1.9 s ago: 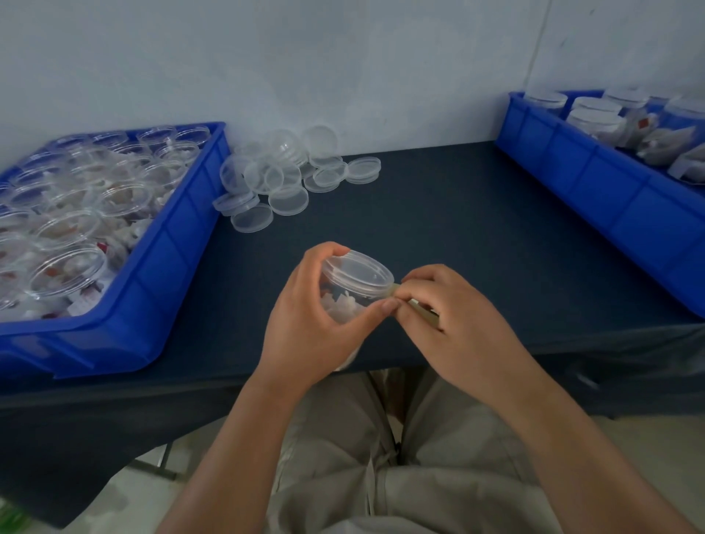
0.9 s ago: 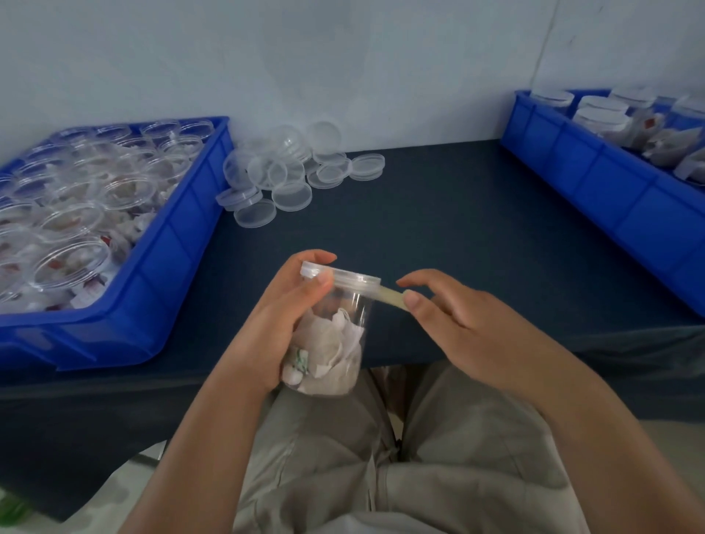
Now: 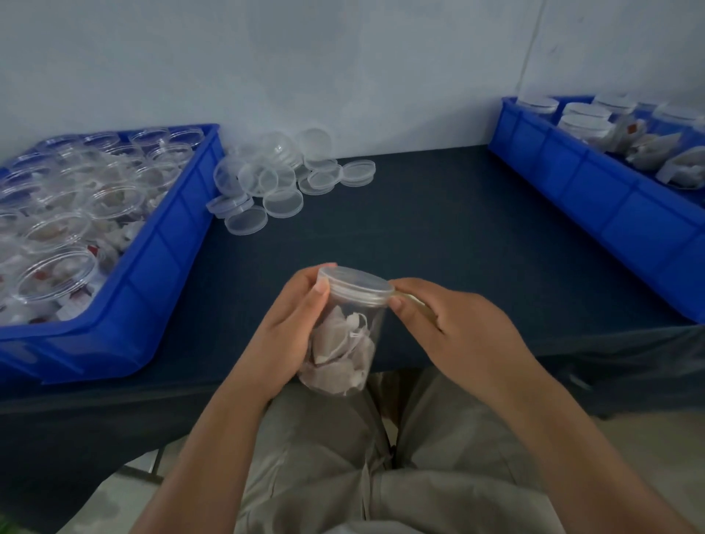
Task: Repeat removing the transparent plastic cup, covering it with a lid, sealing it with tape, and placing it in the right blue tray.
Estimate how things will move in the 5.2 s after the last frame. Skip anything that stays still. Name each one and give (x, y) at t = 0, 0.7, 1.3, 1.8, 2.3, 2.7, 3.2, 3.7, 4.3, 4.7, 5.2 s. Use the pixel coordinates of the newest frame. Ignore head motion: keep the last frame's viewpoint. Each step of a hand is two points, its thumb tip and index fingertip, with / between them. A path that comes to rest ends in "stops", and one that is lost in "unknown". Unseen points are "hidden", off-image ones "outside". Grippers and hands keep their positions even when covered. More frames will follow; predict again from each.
clear plastic jar with white sachets: (345, 333) (322, 330) (340, 356) (355, 346) (337, 341) (328, 351) (341, 355) (342, 320) (338, 334) (336, 317) (341, 319)
yellowish tape roll: (419, 304) (390, 311) (411, 305) (422, 311) (404, 315) (413, 307) (416, 313) (407, 314) (404, 306) (395, 299) (406, 295)
left hand: (320, 279)/(340, 268) (335, 281)/(315, 246) (332, 288)/(349, 289) (335, 283)/(334, 260) (378, 307)/(321, 246) (342, 296)/(316, 258) (338, 293)/(342, 277) (385, 321)/(332, 259) (370, 337)/(334, 263) (379, 326)/(321, 241) (387, 326)/(333, 252)
right hand: (400, 297)/(388, 283) (405, 306)/(390, 315) (401, 307)/(384, 279) (402, 303)/(390, 286) (384, 311)/(377, 286) (405, 305)/(383, 280) (393, 304)/(373, 289) (383, 320)/(379, 298) (390, 311)/(378, 308) (391, 312)/(376, 314) (394, 317)/(381, 312)

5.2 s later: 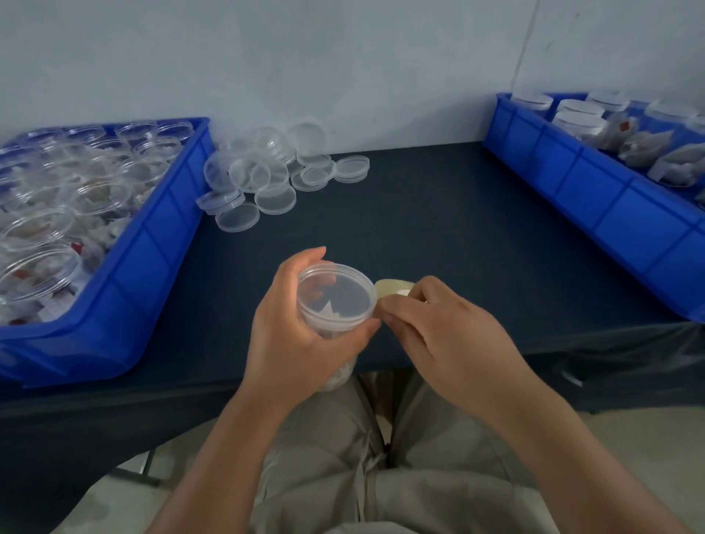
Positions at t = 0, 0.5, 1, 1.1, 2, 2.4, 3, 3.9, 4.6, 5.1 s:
clear plastic jar with white sachets: (334, 319) (329, 306) (376, 337) (355, 334) (347, 349) (344, 348) (377, 330) (623, 139) (595, 133) (583, 128)
yellowish tape roll: (401, 294) (415, 286) (446, 269) (433, 259) (414, 279) stops
left hand: (381, 326)/(326, 250) (366, 316)/(319, 267) (415, 357)/(355, 283) (409, 339)/(350, 257) (329, 265)/(340, 258) (338, 266)/(331, 250) (346, 287)/(335, 222) (301, 320)/(319, 312) (308, 331)/(332, 327) (332, 290)/(346, 285)
right hand: (388, 316)/(375, 311) (379, 297)/(367, 301) (393, 274)/(391, 269) (397, 266)/(391, 262) (355, 295)/(341, 251) (371, 281)/(350, 245) (361, 350)/(368, 241) (590, 139)/(638, 133) (567, 117)/(605, 126) (605, 53)/(584, 75)

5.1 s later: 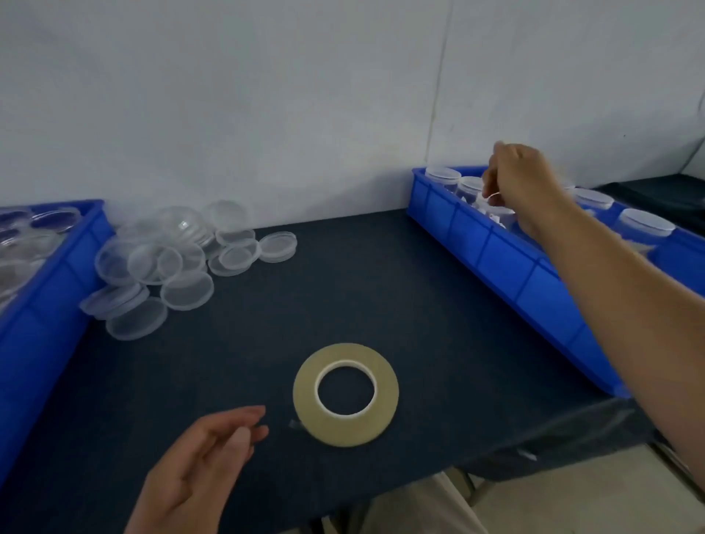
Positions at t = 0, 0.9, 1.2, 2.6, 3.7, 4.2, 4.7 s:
clear plastic jar with white sachets: hidden outside outside (228, 432) (224, 433) (221, 439) (227, 435)
round translucent plastic lid: (154, 263) (154, 263) (154, 263) (154, 263) (175, 318) (198, 405) (161, 360)
left hand: (243, 443)/(262, 429) outside outside (227, 438)/(227, 421) (145, 305)/(160, 316) (204, 395)/(190, 366) (145, 365)/(160, 331)
right hand: (500, 154)/(486, 172) (260, 454)/(233, 489) (261, 456)/(234, 491) (215, 466)/(259, 386) (201, 479)/(245, 390) (203, 480)/(244, 390) (196, 492)/(255, 378)

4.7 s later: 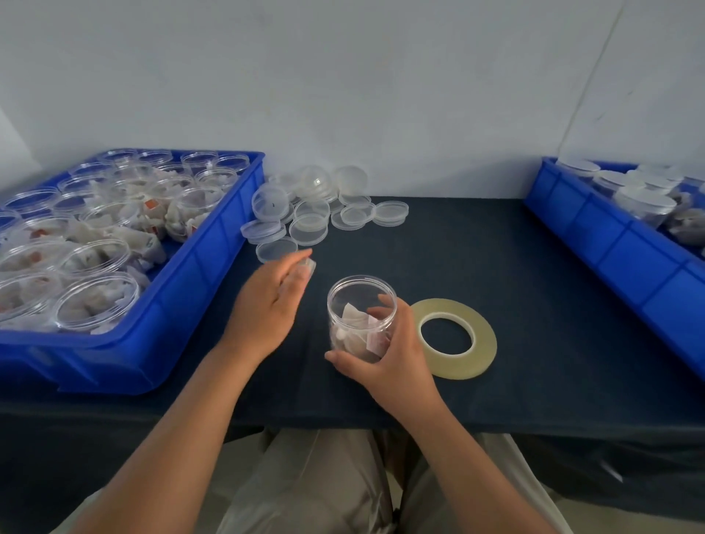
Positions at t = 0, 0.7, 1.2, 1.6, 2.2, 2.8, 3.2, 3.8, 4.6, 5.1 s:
yellowish tape roll: (449, 338) (449, 338) (449, 338) (449, 338) (449, 338) (449, 338) (449, 338) (449, 338) (466, 337) (463, 349)
clear plastic jar with white sachets: (361, 320) (372, 326) (360, 324) (360, 326) (359, 329) (361, 342) (364, 331) (358, 342) (361, 328) (361, 328)
round translucent plastic lid: (300, 273) (373, 306) (365, 296) (375, 300) (359, 306) (368, 308) (366, 304) (362, 305) stops
left hand: (306, 261)/(310, 246) (424, 337)/(395, 299) (384, 334)/(407, 271) (416, 304)/(391, 291) (376, 311)/(355, 263) (397, 321)/(397, 305) (412, 315)/(371, 267) (395, 331)/(383, 270) (418, 337)/(413, 300) (414, 324)/(410, 328)
right hand: (327, 359)/(376, 297) (330, 348)/(358, 311) (329, 352)/(365, 305) (340, 347)/(356, 321) (332, 358)/(360, 306) (335, 356)/(357, 309) (330, 355)/(350, 309) (341, 378)/(379, 290) (446, 390)/(466, 373) (434, 409)/(464, 390)

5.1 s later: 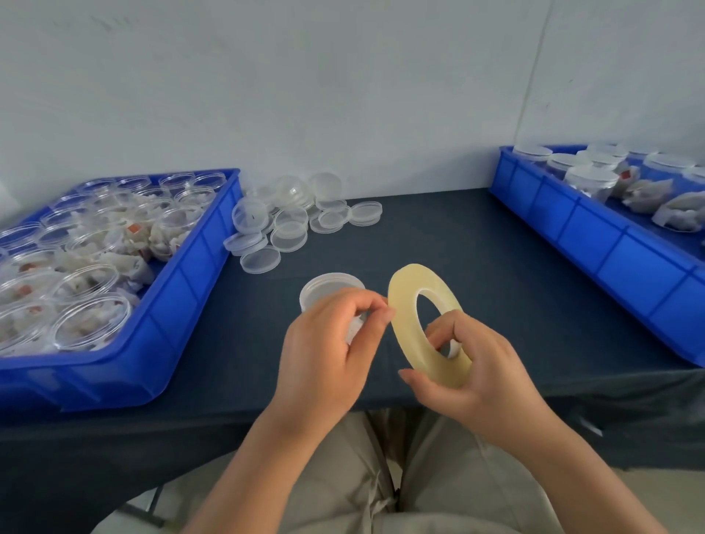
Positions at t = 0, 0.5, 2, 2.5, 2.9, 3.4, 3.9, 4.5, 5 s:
yellowish tape roll: (431, 325) (439, 326) (431, 326) (431, 327) (436, 346) (437, 339) (434, 336) (432, 334) (415, 344)
clear plastic jar with white sachets: (334, 312) (334, 312) (364, 355) (363, 360) (357, 372) (356, 382) (370, 385) (372, 365) (353, 369)
round translucent plastic lid: (332, 293) (332, 293) (373, 314) (374, 317) (367, 322) (367, 326) (380, 326) (382, 319) (360, 319)
left hand: (379, 305)/(379, 310) (374, 319)/(369, 332) (400, 335)/(362, 297) (387, 330)/(364, 301) (369, 323)/(357, 311) (352, 321)/(359, 321) (362, 315)/(404, 333) (356, 305)/(360, 281) (366, 311)/(350, 291)
right hand: (406, 377)/(432, 358) (408, 343)/(398, 341) (409, 339)/(405, 357) (404, 336)/(402, 354) (411, 348)/(401, 338) (424, 339)/(413, 322) (420, 334)/(400, 322) (409, 331)/(406, 319) (406, 347)/(400, 321)

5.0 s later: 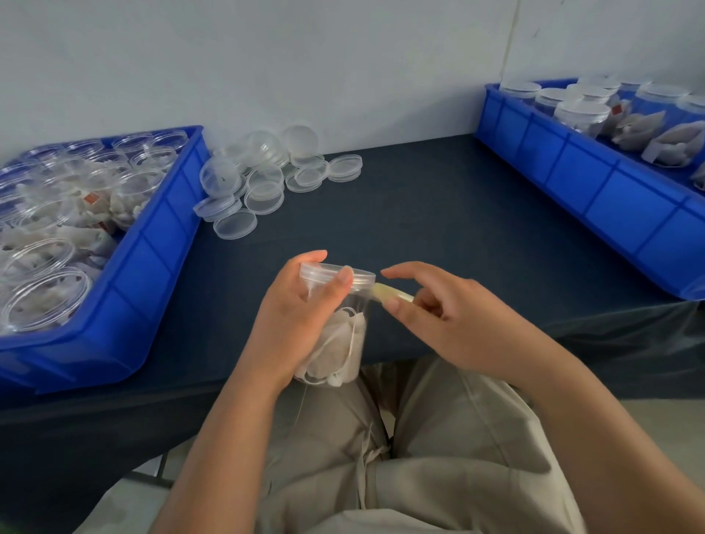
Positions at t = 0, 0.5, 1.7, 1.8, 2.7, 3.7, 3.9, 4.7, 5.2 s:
yellowish tape roll: (399, 297) (416, 287) (401, 301) (407, 292) (423, 291) (411, 290) (424, 282) (411, 282) (395, 285)
clear plastic jar with white sachets: (334, 327) (352, 344) (336, 321) (334, 328) (359, 333) (329, 325) (327, 334) (346, 310) (338, 311)
round translucent plastic lid: (338, 275) (361, 286) (339, 272) (340, 276) (362, 281) (332, 277) (331, 281) (347, 275) (333, 282)
left hand: (344, 266)/(328, 248) (343, 268)/(365, 277) (350, 261)/(329, 241) (341, 265)/(332, 247) (342, 267)/(356, 258) (347, 270)/(333, 237) (326, 258)/(334, 243) (373, 301)/(349, 236) (358, 306)/(341, 249)
right hand: (389, 300)/(382, 275) (406, 288)/(395, 277) (395, 305)/(387, 273) (404, 301)/(392, 276) (397, 290)/(390, 270) (397, 300)/(385, 284) (411, 294)/(401, 284) (397, 288)/(389, 290) (381, 302)/(374, 308)

